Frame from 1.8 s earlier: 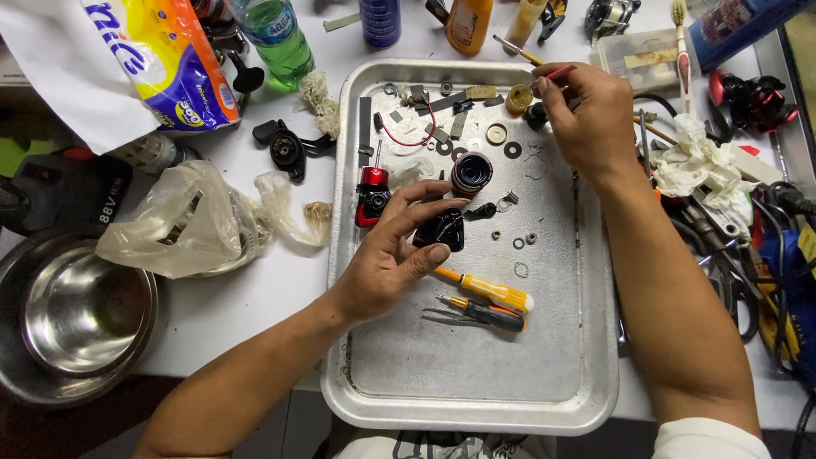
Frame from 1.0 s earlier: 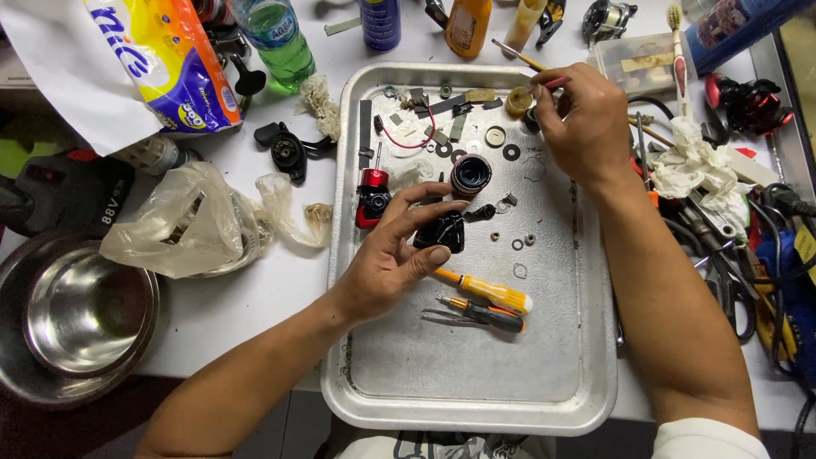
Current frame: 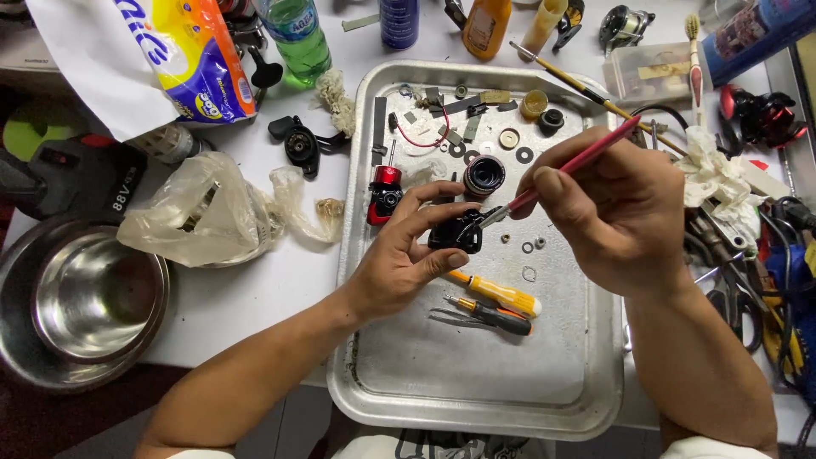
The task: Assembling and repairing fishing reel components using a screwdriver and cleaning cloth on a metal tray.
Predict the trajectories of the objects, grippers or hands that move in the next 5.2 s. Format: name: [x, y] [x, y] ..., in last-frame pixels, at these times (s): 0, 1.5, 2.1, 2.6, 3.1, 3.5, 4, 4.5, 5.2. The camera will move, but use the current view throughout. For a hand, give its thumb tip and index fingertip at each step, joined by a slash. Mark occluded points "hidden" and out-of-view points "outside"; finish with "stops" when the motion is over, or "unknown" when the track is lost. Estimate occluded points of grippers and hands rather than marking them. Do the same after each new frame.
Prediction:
red-handled small brush: [561, 172] [548, 191] [544, 195] [553, 197] [541, 189] [528, 194] [552, 185] [538, 196] [530, 188]
right hand: [539, 182]/[532, 176] [529, 195]/[511, 196] [525, 200]/[509, 200] [539, 199]/[515, 204] [522, 192]/[515, 191] [510, 200]/[506, 200] [536, 191]/[518, 189] [519, 201]/[505, 202] [505, 203]/[509, 198]

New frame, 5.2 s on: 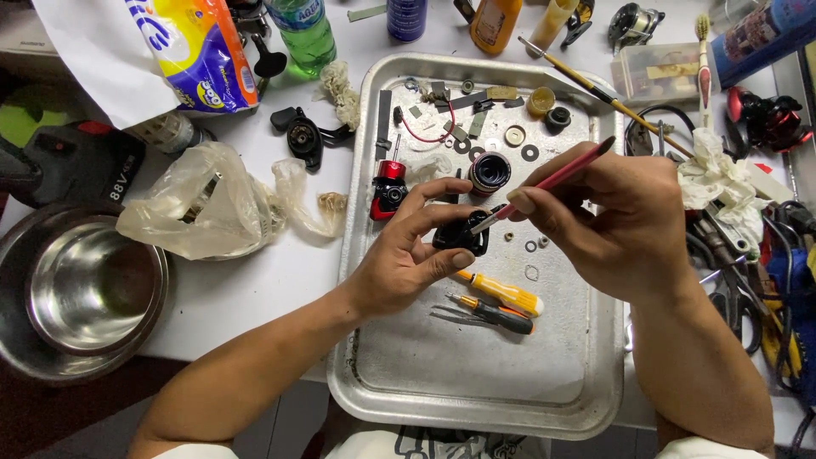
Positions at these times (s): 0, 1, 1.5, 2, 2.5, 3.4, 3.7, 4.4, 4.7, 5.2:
red-handled small brush: [542, 186] [547, 192] [545, 191] [565, 187] [570, 191] [557, 195] [554, 190] [579, 162] [612, 144] [604, 162]
left hand: [465, 255]/[478, 213] [465, 254]/[478, 214] [466, 255]/[479, 213] [464, 255]/[477, 213] [465, 254]/[476, 214] [463, 254]/[477, 215] [464, 256]/[477, 217] [443, 225]/[478, 202] [438, 223]/[474, 204] [440, 220]/[471, 197]
right hand: [516, 201]/[519, 196] [518, 206]/[518, 200] [519, 201]/[522, 198] [532, 192]/[540, 195] [538, 201]/[542, 196] [527, 202]/[533, 198] [524, 199]/[529, 195] [570, 165]/[554, 158] [607, 152]/[580, 134] [610, 204]/[596, 181]

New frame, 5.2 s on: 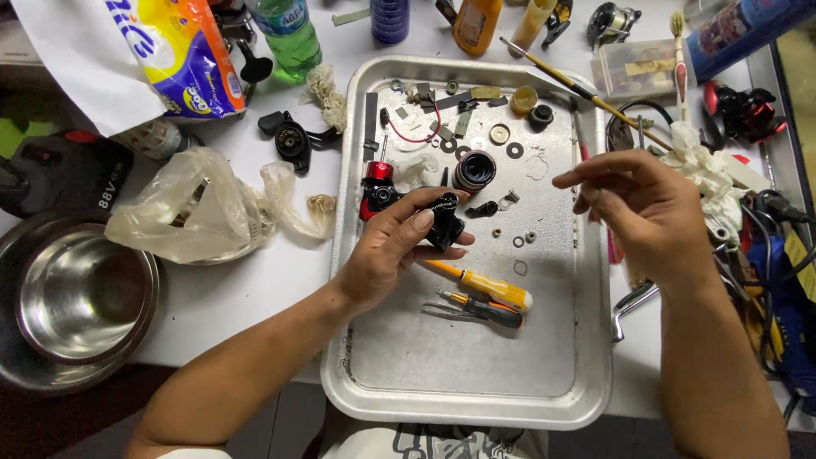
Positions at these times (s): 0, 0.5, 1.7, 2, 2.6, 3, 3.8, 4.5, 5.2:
red-handled small brush: [585, 156] [607, 153] [494, 166] stops
black reel rotor: [442, 222] [442, 220] [450, 230] [447, 229] [459, 225] [455, 222] [440, 211] [431, 209] [441, 232]
small flat black reel part: [467, 105] [467, 105] [467, 105] [467, 105] [467, 105] [467, 105] [467, 105] [467, 103] [491, 158]
left hand: [428, 216]/[457, 193] [429, 220]/[453, 191] [437, 232]/[465, 206] [437, 230]/[463, 204] [438, 224]/[467, 202] [437, 222]/[465, 198] [427, 212]/[450, 182] [447, 235]/[454, 189] [456, 258]/[465, 208]
right hand: [593, 196]/[578, 175] [606, 159]/[604, 150] [489, 168]/[488, 153] [507, 156]/[508, 143] unknown

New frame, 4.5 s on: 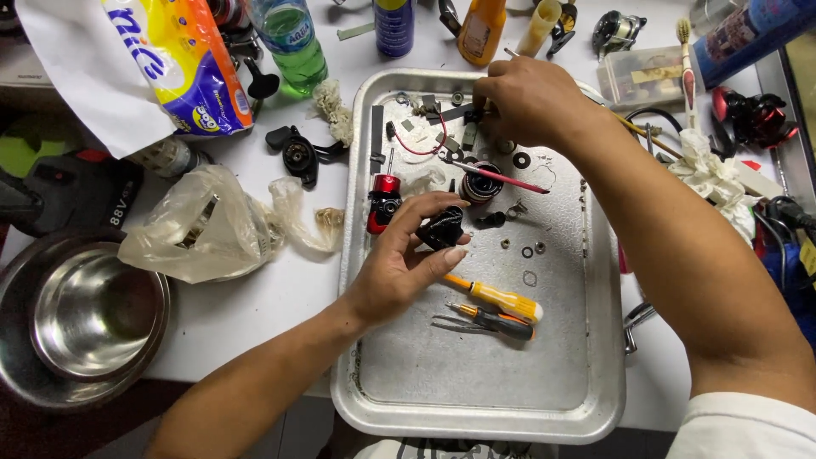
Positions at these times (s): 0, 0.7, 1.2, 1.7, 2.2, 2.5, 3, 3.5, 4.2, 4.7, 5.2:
black reel rotor: [441, 228] [451, 251] [459, 259] [459, 259] [461, 254] stops
small flat black reel part: [473, 115] [499, 171] [528, 232] [515, 242] [508, 248] [507, 247] [490, 263] [480, 263] [426, 315] [428, 307] [454, 298]
left hand: [458, 252]/[463, 206] [467, 275]/[474, 224] [467, 281]/[479, 235] [463, 280]/[480, 241] [471, 275]/[481, 240] [470, 278]/[479, 238] [485, 282]/[489, 249] [471, 270]/[476, 257] [435, 328]/[412, 300] [427, 311]/[410, 310] [458, 310]/[458, 294]
right hand: [490, 124]/[482, 105] [506, 313]/[520, 298] [531, 239]/[542, 228] [522, 245]/[524, 236] [516, 252]/[517, 241] [513, 253]/[514, 241] [502, 268]/[503, 257] [558, 242]/[571, 218] [667, 179]/[654, 176] [706, 169]/[713, 165] [717, 203]/[740, 185]

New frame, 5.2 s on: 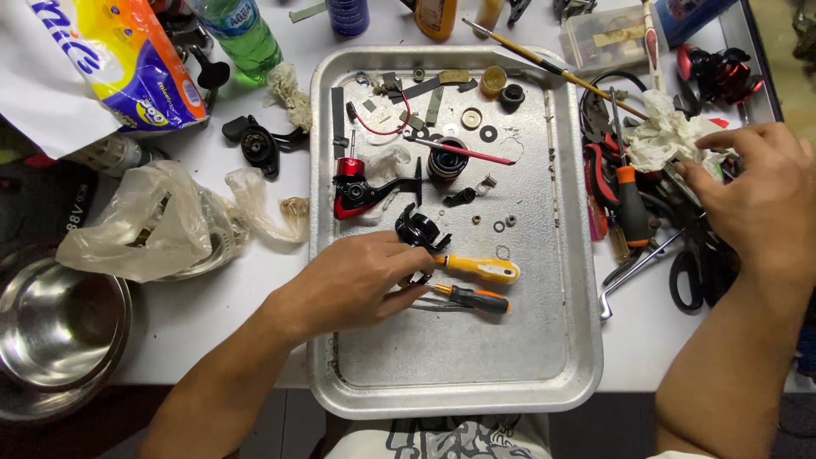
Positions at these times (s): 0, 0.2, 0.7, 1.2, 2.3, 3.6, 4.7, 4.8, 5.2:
small flat black reel part: [422, 278] [425, 275] hidden hidden hidden hidden hidden hidden [441, 266]
crumpled white cleaning tissue: [667, 135] [675, 134] [731, 132] [716, 157] [464, 286] [417, 263] [469, 317] [480, 319] [493, 314]
left hand: [427, 289]/[425, 273] [431, 286]/[431, 268] [433, 273]/[435, 261] [412, 252]/[432, 248] [439, 259]/[452, 274] [363, 259]/[421, 178] [444, 280]/[452, 258] [445, 283]/[452, 262] [431, 267]/[441, 250]
right hand: [684, 163]/[705, 143] [699, 147]/[709, 141] [799, 115]/[773, 100] [736, 149]/[743, 174] [477, 270]/[468, 264] [428, 256]/[414, 236] [455, 262]/[455, 268] [458, 267]/[459, 273] [476, 265]/[458, 265]

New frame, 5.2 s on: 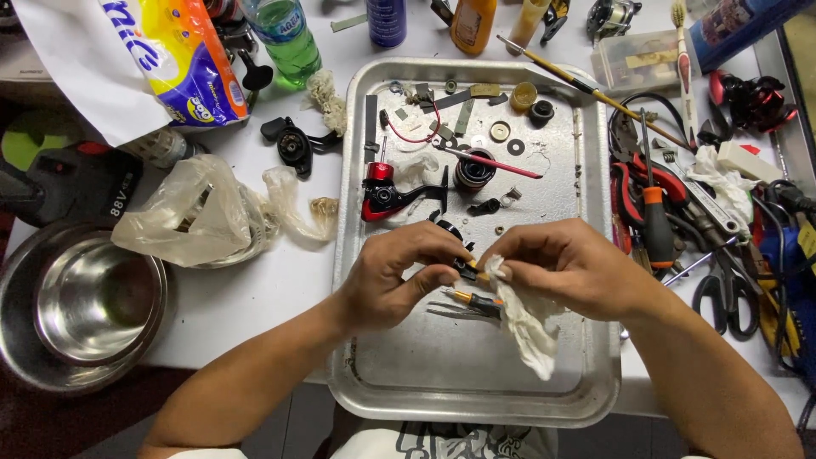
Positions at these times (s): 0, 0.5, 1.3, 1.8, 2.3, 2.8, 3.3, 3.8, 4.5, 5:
small flat black reel part: [467, 272] hidden hidden [474, 263] [469, 253] [466, 253] [468, 263] [471, 275] [474, 266] [457, 235]
crumpled white cleaning tissue: [524, 319] [476, 272] [497, 298] [495, 288] [500, 284] [514, 280] [493, 303] [509, 295] [494, 296] [461, 251]
left hand: [457, 272]/[467, 256] [455, 255]/[465, 243] [462, 262]/[468, 265] [470, 278]/[479, 267] [467, 271]/[478, 272] [466, 266]/[473, 278] [473, 279]/[472, 287] [469, 280]/[472, 267] [468, 277]/[473, 271] [456, 247]/[460, 246]
right hand: [500, 273]/[482, 273] [469, 269]/[463, 264] [477, 269]/[469, 268] [487, 251]/[472, 254] [490, 250]/[475, 234] [508, 237]/[502, 218] [474, 265]/[467, 262] [502, 259]/[492, 244] [486, 257]/[478, 247] [477, 244]/[463, 241]

